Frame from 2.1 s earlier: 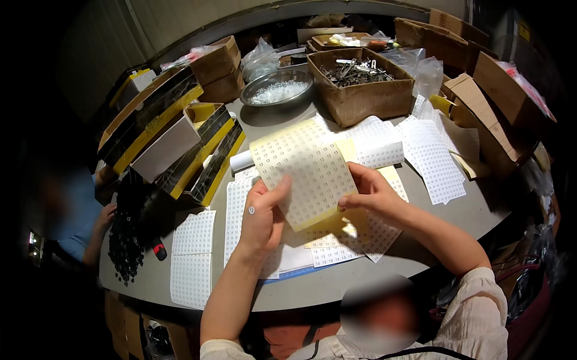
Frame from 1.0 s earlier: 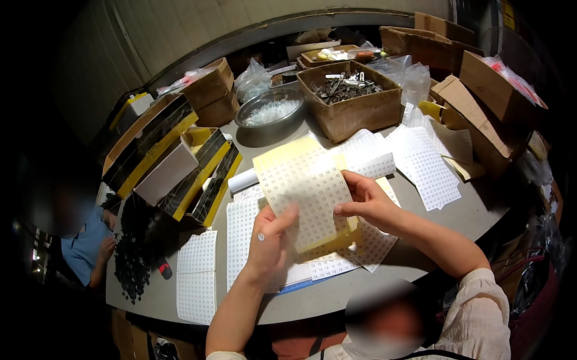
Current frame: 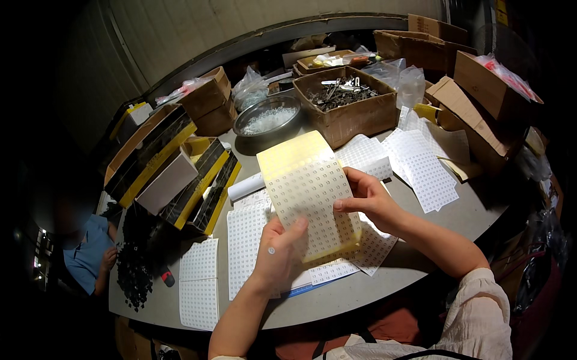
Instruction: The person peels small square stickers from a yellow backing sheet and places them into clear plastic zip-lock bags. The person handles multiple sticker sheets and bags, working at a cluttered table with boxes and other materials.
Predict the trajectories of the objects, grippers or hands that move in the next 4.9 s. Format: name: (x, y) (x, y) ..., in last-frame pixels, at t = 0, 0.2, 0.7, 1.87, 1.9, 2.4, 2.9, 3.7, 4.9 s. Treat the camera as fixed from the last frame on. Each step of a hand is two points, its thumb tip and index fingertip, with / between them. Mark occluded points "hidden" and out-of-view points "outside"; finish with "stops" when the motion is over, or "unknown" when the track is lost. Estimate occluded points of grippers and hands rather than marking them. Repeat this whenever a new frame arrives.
folded yellow-backed sticker sheet: (309, 196) (313, 199) (320, 196) (308, 179) (308, 181) (311, 214) (326, 235) (327, 244) (316, 241)
left hand: (304, 219)/(312, 207) (307, 220)/(314, 208) (288, 213)/(260, 187) (292, 217)/(293, 192) (292, 218)/(293, 193) (302, 223)/(297, 212) (297, 216)/(304, 209) (315, 229)/(316, 221) (288, 214)/(294, 215)
right hand: (335, 207)/(324, 178) (336, 204)/(326, 176) (341, 193)/(346, 160) (341, 204)/(325, 185) (341, 204)/(325, 186) (337, 208)/(332, 196) (340, 205)/(334, 198) (336, 222)/(332, 216) (339, 207)/(342, 203)

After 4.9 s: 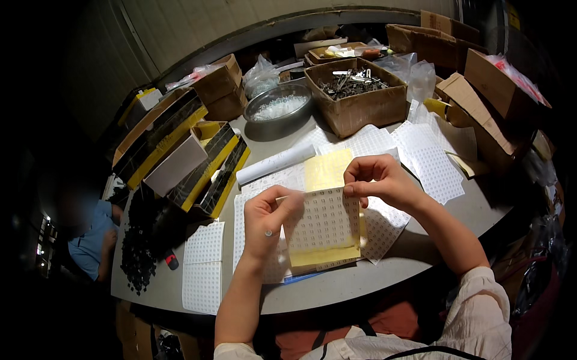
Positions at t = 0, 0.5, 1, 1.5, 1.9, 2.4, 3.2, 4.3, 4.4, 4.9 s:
folded yellow-backed sticker sheet: (323, 226) (329, 217) (335, 151) (309, 163) (308, 164) (314, 170) (322, 174) (334, 215) (334, 217) (333, 220)
left hand: (297, 197)/(302, 199) (294, 191)/(306, 193) (253, 171)/(272, 178) (291, 190)/(287, 183) (294, 189)/(288, 185) (300, 192)/(294, 189) (286, 183)/(289, 173) (312, 200)/(309, 197) (310, 200)/(308, 202) (311, 201)/(307, 206)
right hand: (347, 192)/(350, 189) (351, 175)/(355, 178) (379, 135)/(378, 133) (364, 175)/(352, 134) (354, 179)/(350, 136) (357, 173)/(354, 138) (358, 171)/(350, 163) (346, 186)/(341, 170) (344, 190)/(340, 175) (344, 192)/(343, 184)

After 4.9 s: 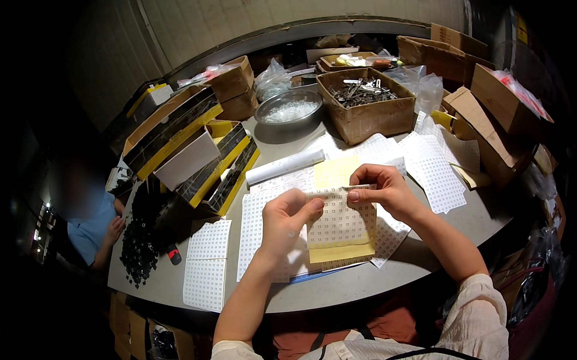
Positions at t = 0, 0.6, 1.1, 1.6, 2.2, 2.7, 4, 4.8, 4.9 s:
folded yellow-backed sticker sheet: (341, 223) (337, 227) (342, 224) (344, 187) (349, 143) (375, 120) (333, 190) (338, 194) (335, 196)
long, mostly peeled yellow sticker sheet: (336, 174) (336, 174) (336, 174) (336, 174) (336, 174) (336, 174) (328, 224) (342, 202) (340, 202)
left hand: (321, 203)/(316, 208) (316, 202)/(315, 203) (311, 195)/(315, 195) (266, 171)/(290, 179) (281, 209)/(261, 191) (342, 219)/(316, 193) (295, 181)/(296, 175) (316, 193)/(317, 183) (312, 191)/(315, 185)
right hand: (352, 197)/(352, 189) (349, 198)/(347, 197) (353, 188)/(354, 191) (372, 152)/(369, 158) (383, 138)/(377, 134) (400, 118)/(388, 120) (355, 172)/(351, 171) (355, 168)/(351, 165) (358, 167)/(352, 164)

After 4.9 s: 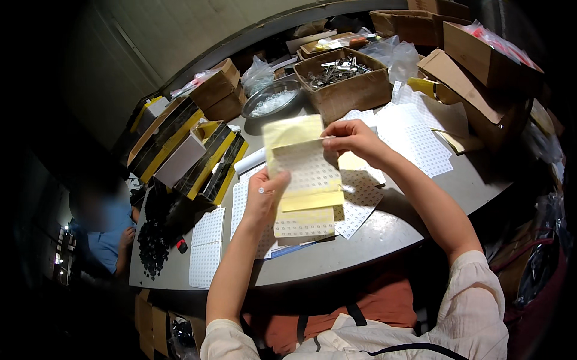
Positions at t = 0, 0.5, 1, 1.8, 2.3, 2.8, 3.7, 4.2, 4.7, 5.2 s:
folded yellow-backed sticker sheet: (308, 174) (230, 158) (240, 160) (244, 162) (251, 157) (254, 158) (261, 165) (261, 165) (256, 163) (252, 163)
long, mostly peeled yellow sticker sheet: (301, 177) (226, 169) (215, 171) (177, 167) (186, 169) (192, 167) (213, 164) (220, 163) (208, 164) (205, 162)
large white sticker sheets: (353, 206) (353, 206) (353, 206) (328, 188) (329, 93) (330, 85) (311, 91) stops
left hand: (286, 172)/(290, 166) (224, 173)/(229, 166) (225, 172)/(230, 167) (224, 168)/(226, 161) (234, 168)/(234, 160) (237, 169)/(241, 163) (241, 173)/(245, 164) (240, 174)/(244, 165) (235, 172)/(239, 166) (231, 171)/(235, 164)
right hand: (325, 144)/(321, 142) (345, 148)/(345, 140) (323, 176)/(325, 163) (325, 142)/(316, 137) (367, 68)/(364, 61) (362, 70)/(357, 60) outside outside (334, 192)/(340, 185) (371, 171)/(383, 148)

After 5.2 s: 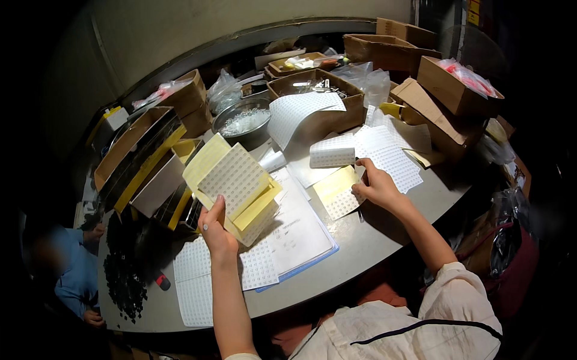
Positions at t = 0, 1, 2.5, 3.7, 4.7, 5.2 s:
folded yellow-backed sticker sheet: (239, 186) (243, 184) (243, 188) (269, 195) (268, 204) (269, 206)
long, mostly peeled yellow sticker sheet: (231, 191) (234, 189) (237, 192) (264, 208) (264, 214) (265, 214)
curled white sticker sheet: (333, 152) (333, 152) (341, 154) (351, 135) (333, 164) (331, 166)
stack of white sticker sheets: (389, 157) (394, 157) (402, 165) stops
short half-peeled yellow sticker sheet: (339, 193) (342, 205) stops
left hand: (219, 196)/(219, 188) (221, 197)/(220, 188) (226, 197)/(226, 186) (251, 200)/(247, 185) (255, 207)/(241, 190) (256, 209)/(240, 189)
right hand: (353, 188)/(360, 167) (406, 155)/(405, 149) (362, 156)/(361, 151) (374, 146)/(376, 136) (357, 165)/(360, 144) (354, 172)/(355, 144)

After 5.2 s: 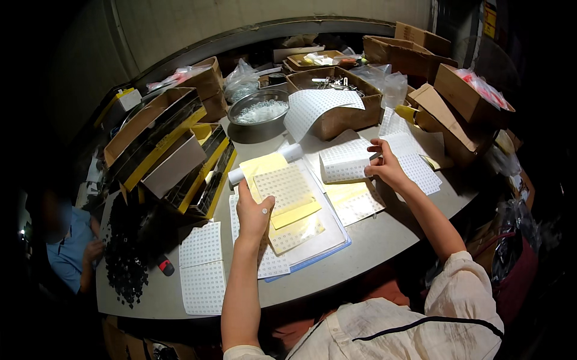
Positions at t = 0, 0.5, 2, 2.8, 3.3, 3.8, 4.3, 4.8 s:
folded yellow-backed sticker sheet: (287, 194) (288, 198) (269, 198) stops
long, mostly peeled yellow sticker sheet: (281, 203) (281, 206) (265, 203) stops
curled white sticker sheet: (347, 162) (330, 161) (336, 166) (344, 163) stops
clear zip-lock bag with red print: hidden hidden hidden (484, 92) (476, 89) (479, 87) (495, 55) (339, 218)
left hand: (270, 198)/(255, 178) (270, 199)/(242, 175) (241, 193)/(230, 184) (238, 193)/(232, 182) (239, 197)/(239, 191) (250, 193)/(250, 189) (253, 191)/(246, 177) (324, 218)/(325, 196)
right hand: (368, 170)/(370, 143) (357, 169)/(359, 138) (362, 171)/(362, 144) (497, 95)/(495, 89) (487, 96)/(486, 91) (490, 100)/(485, 95) (508, 59)/(505, 55) (332, 205)/(326, 193)

